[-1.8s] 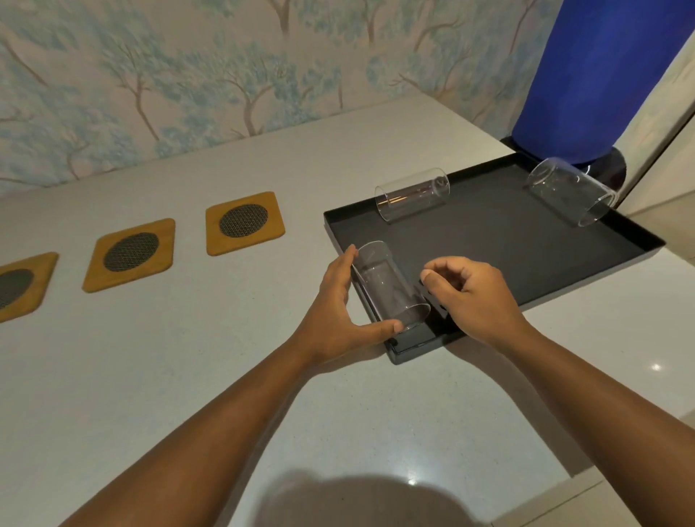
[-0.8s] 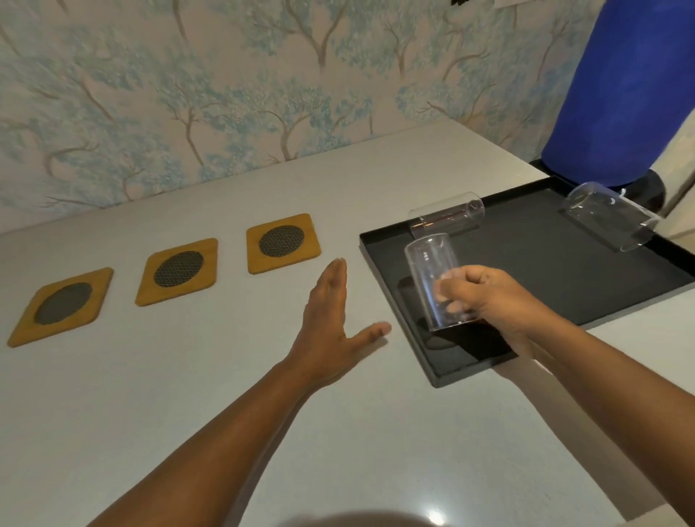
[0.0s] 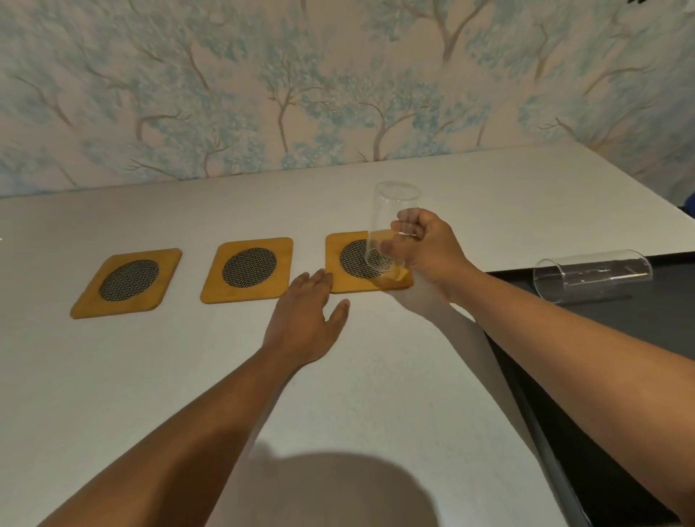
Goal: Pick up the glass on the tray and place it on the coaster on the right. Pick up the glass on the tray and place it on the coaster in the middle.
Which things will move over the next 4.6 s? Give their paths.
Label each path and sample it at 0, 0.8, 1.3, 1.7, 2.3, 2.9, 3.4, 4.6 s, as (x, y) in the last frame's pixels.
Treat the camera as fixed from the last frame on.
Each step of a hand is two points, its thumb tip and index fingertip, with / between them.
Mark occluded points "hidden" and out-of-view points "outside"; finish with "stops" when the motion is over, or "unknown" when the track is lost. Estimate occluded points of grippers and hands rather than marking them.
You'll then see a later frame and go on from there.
clear drinking glass: (391, 226) (369, 230) stops
left hand: (344, 300)/(327, 273) (346, 299)/(328, 270) (345, 299)/(327, 270) (346, 298)/(327, 269) (346, 299)/(328, 269) (345, 299)/(328, 271) (346, 299)/(328, 270) (495, 320)/(481, 284)
right hand: (375, 245)/(395, 219) (355, 264)/(381, 220) (351, 266)/(378, 222) (351, 266)/(378, 221) (351, 267)/(378, 220) (350, 267)/(379, 218) (349, 264)/(389, 210) (641, 303)/(604, 239)

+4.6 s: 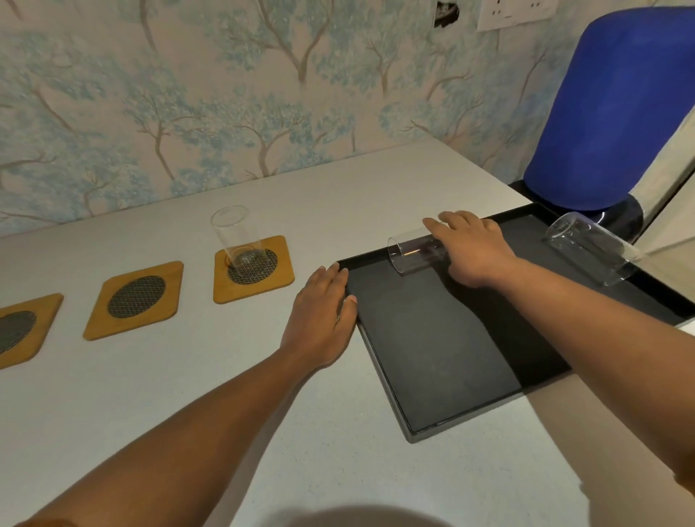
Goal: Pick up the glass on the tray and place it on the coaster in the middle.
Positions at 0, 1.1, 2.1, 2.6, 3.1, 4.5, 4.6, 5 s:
clear drinking glass: (426, 250) (396, 240) (120, 267) (111, 271) (125, 271) (120, 271) stops
left hand: (350, 295)/(343, 268) (310, 292)/(298, 266) (93, 332)/(93, 338) (99, 332)/(98, 325) (97, 330)/(96, 322) (95, 329)/(99, 328) (96, 330)/(97, 324) (124, 337)/(129, 327)
right hand: (462, 258)/(429, 214) (400, 237)/(406, 215) (105, 271)/(133, 239) (94, 279)/(120, 242) (122, 311)/(148, 253) (115, 311)/(141, 275) (113, 313)/(146, 265) (156, 316)/(152, 273)

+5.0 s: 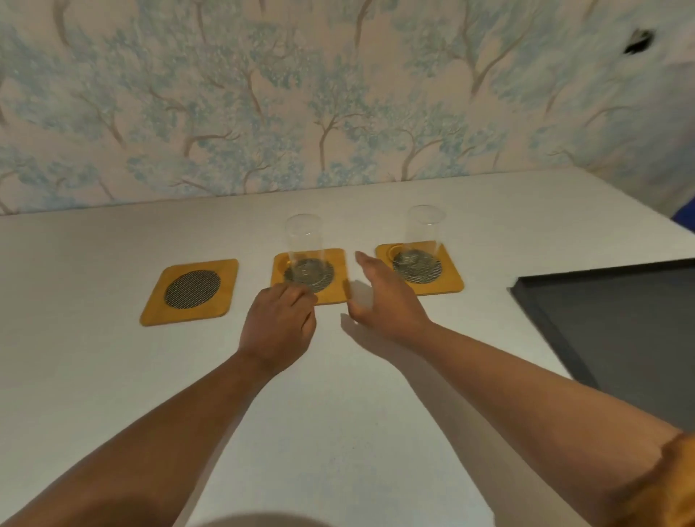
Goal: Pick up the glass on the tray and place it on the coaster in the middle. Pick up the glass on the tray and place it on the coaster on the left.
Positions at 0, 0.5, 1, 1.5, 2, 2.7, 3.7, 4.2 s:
clear drinking glass: outside outside outside outside outside (383, 279) (139, 261) (148, 263)
left hand: (314, 312)/(317, 303) (587, 330)/(562, 302) outside/(662, 338) outside/(661, 343) (661, 328)/(645, 313) (313, 328)/(312, 312) (153, 315)/(151, 301) (153, 315)/(149, 297)
right hand: (356, 298)/(357, 256) (619, 299)/(626, 264) outside outside outside (370, 313)/(378, 257) (164, 278)/(190, 239) (175, 298)/(200, 244)

